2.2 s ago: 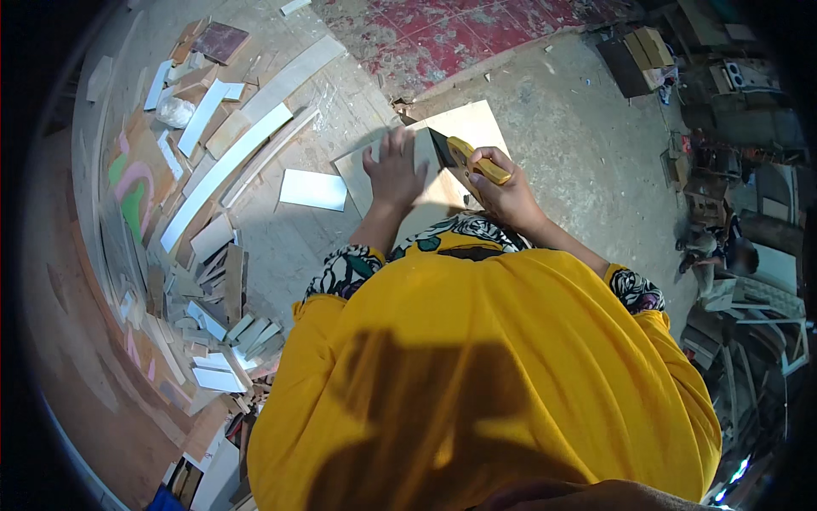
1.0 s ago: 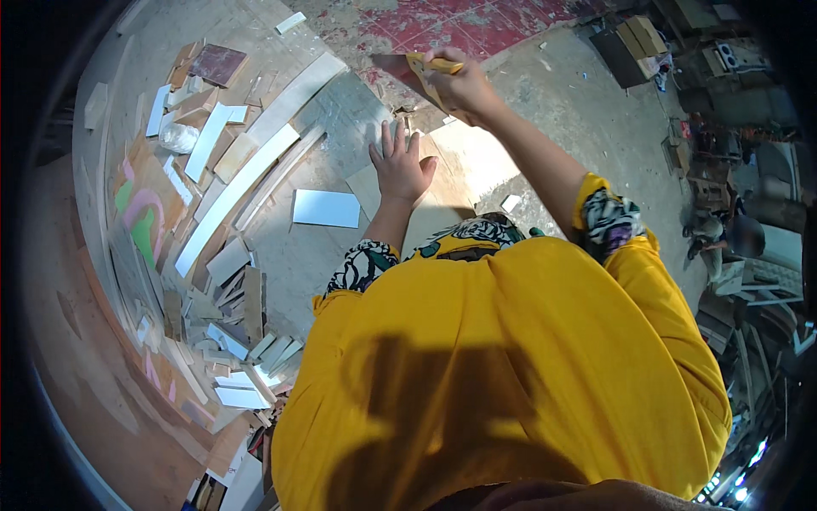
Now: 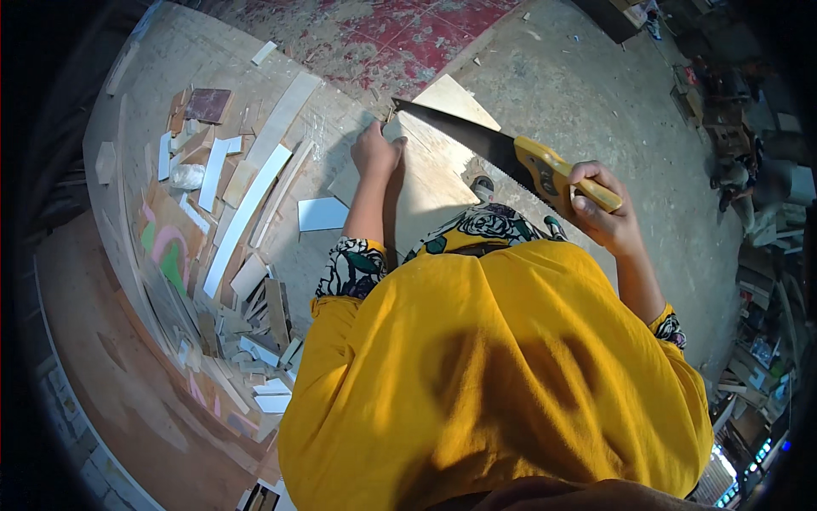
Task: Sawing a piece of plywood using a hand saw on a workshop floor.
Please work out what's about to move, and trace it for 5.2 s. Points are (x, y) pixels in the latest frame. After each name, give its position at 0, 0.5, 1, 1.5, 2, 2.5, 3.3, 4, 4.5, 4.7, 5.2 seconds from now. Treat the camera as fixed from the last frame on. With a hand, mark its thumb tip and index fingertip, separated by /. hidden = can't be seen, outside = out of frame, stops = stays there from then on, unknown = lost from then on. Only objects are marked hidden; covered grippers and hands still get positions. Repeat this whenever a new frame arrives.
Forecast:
hand saw with yellow handle: (517, 156) (657, 131) (546, 178) (497, 172) (478, 160) (460, 153) (467, 167) (462, 172) (448, 164) (462, 164) (461, 170)
plywood board with dark stains: (424, 151) (400, 101) (416, 164) (431, 167) (432, 171) (431, 172) (424, 176) stops
left hand: (403, 141)/(383, 132) (394, 149)/(396, 142) (409, 176)/(402, 150) (427, 167)/(412, 140) (430, 170)/(416, 142) (430, 175)/(416, 147) (426, 185)/(405, 159) unknown
right hand: (575, 202)/(571, 182) (699, 217)/(706, 191) (588, 233)/(592, 214) (533, 220)/(533, 204) (514, 200)/(514, 184) (493, 187)/(490, 173) (514, 202)/(511, 185) (508, 213)/(503, 196) (478, 180)/(474, 166) (498, 194)/(496, 179) (506, 210)/(501, 195)

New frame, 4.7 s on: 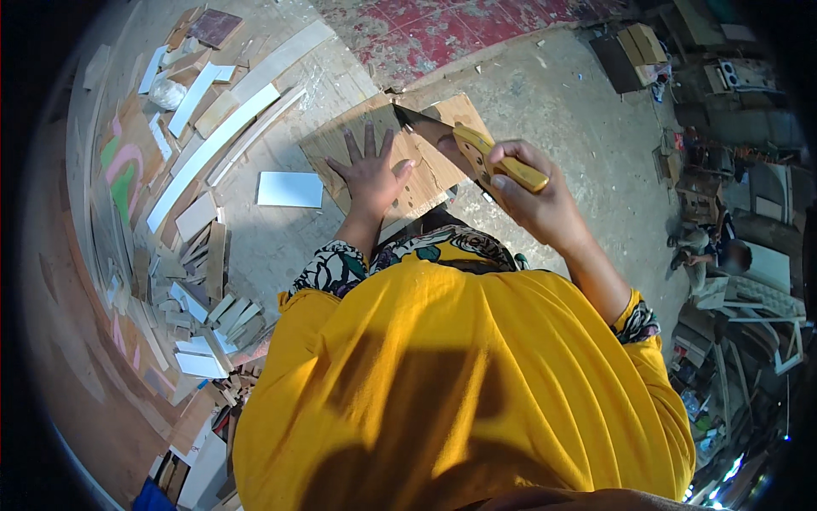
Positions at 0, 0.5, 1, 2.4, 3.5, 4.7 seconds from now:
hand saw with yellow handle: (460, 143) (456, 149) (457, 149) (433, 138) (442, 129) (418, 116)
right hand: (487, 182)/(489, 167) (491, 200)/(490, 183) (495, 197)/(496, 180) (462, 174)/(462, 159) (467, 160)/(469, 149) (435, 157)/(437, 138)

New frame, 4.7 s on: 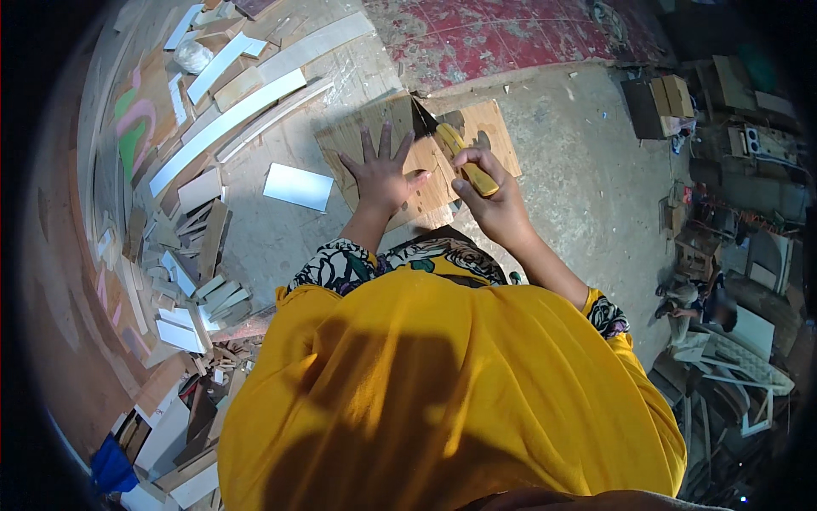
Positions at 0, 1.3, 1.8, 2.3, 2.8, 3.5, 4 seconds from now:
plywood board with dark stains: (419, 158) (416, 177) stops
left hand: (425, 176)/(410, 134) (425, 200)/(416, 158) (431, 181)/(420, 142) (433, 177)/(424, 138) (423, 172)/(415, 135) (426, 160)/(422, 128) (421, 161)/(411, 127)
right hand: (453, 183)/(459, 165) (439, 147)/(445, 137) (437, 136)/(441, 126) (450, 166)/(456, 153) (440, 188)/(447, 171) (446, 140)/(451, 128) (432, 138)/(435, 126)

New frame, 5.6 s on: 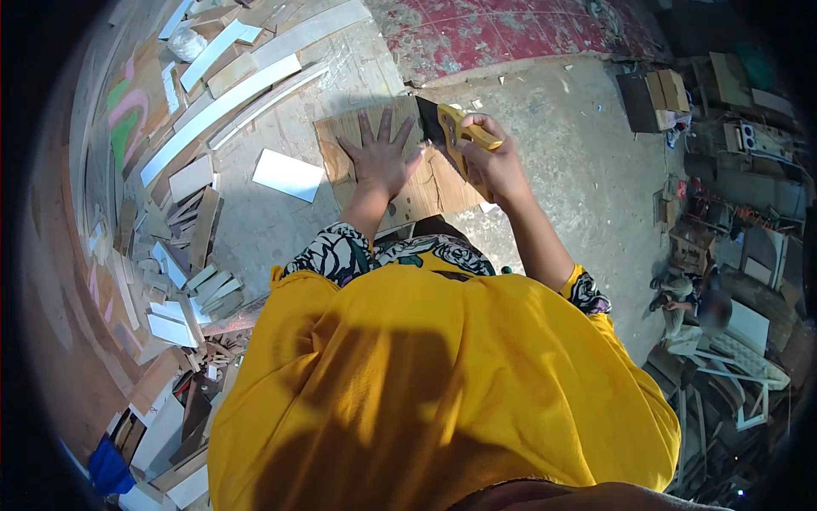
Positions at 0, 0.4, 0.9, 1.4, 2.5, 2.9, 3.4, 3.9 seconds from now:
hand saw with yellow handle: (447, 130) (469, 164) (450, 145) (449, 144) (442, 140) (447, 143) (461, 160) (442, 147)
right hand: (462, 143)/(468, 127) (488, 188)/(494, 170) (461, 160)/(466, 145) (456, 161)/(462, 143) (450, 165)/(455, 151) (456, 175)/(462, 161) (475, 183)/(480, 168) (448, 162)/(452, 143)

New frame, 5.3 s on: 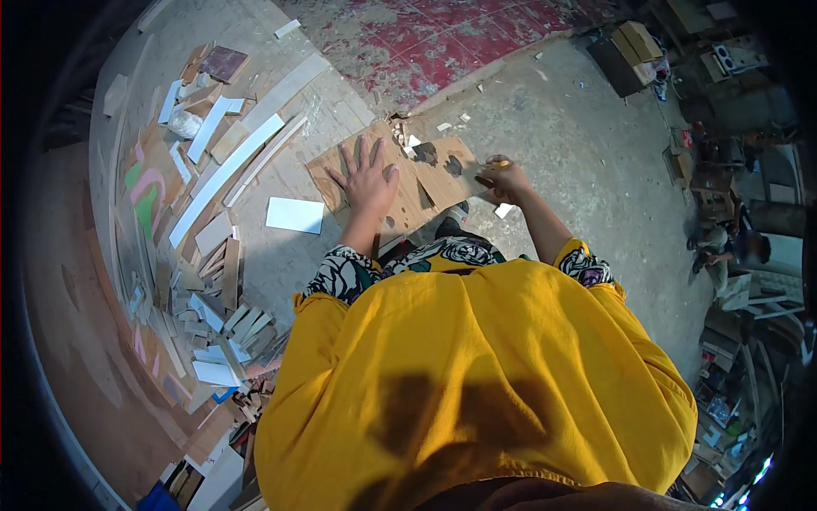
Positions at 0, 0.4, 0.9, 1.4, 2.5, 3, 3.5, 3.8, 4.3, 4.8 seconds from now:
hand saw with yellow handle: (490, 174) (498, 169) (496, 141) (481, 54) (379, 160) (414, 175) (398, 203) (398, 201) (448, 181) (470, 197)
plywood board with dark stains: (402, 181) (403, 181) (405, 168) (407, 83) (327, 231) (333, 231) (333, 238) (329, 254) (375, 259) (384, 243)
plain plywood piece: hidden hidden hidden (334, 93) (343, 151) (346, 170) stops
left hand: (393, 168)/(381, 140) (392, 171)/(380, 142) (391, 164)/(375, 136) (383, 101)/(388, 73) (295, 238)/(263, 230) (329, 215)/(284, 189) (315, 213)/(292, 213) (302, 240)/(282, 245) (343, 256)/(322, 254) (349, 221)/(324, 215)
right hand: (480, 172)/(489, 166) (486, 178)/(493, 162) (488, 157)/(493, 139) (462, 122)/(469, 99) (421, 203)/(419, 166) (454, 204)/(450, 185) (442, 240)/(434, 212) (438, 242)/(431, 215) (489, 220)/(489, 191) (494, 233)/(496, 207)

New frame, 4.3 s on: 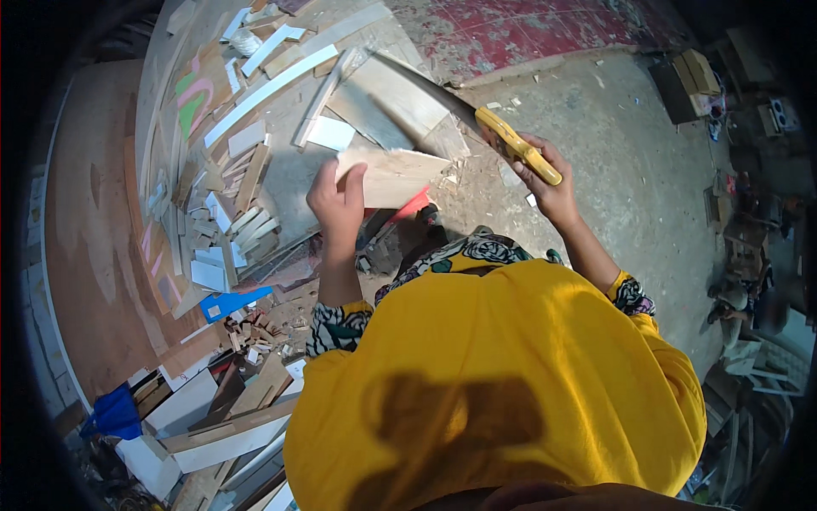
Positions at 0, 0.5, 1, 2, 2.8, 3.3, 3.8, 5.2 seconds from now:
hand saw with yellow handle: (480, 120) (499, 147) (523, 142) (486, 92) (532, 58) (477, 19) (551, 53) (550, 119)
plywood board with dark stains: (393, 176) (407, 174) (424, 187) (505, 146) (540, 117) (489, 77) (497, 43) (412, 137)
plain plywood piece: (389, 102) (389, 102) (389, 102) (389, 102) (365, 94) (197, 101) stops
left hand: (363, 167)/(344, 160) (379, 144)/(357, 136) (415, 140)/(406, 124) (466, 88)/(454, 81) (346, 61)/(350, 58) (253, 87)/(225, 85) (473, 90)/(502, 54) (395, 112)/(396, 98)
right hand: (513, 166)/(518, 139) (517, 187)/(524, 163) (548, 185)/(555, 163) (547, 171)/(547, 133) (580, 139)/(589, 107) (537, 96)/(539, 64) (530, 69)/(546, 38) (569, 168)/(576, 142)

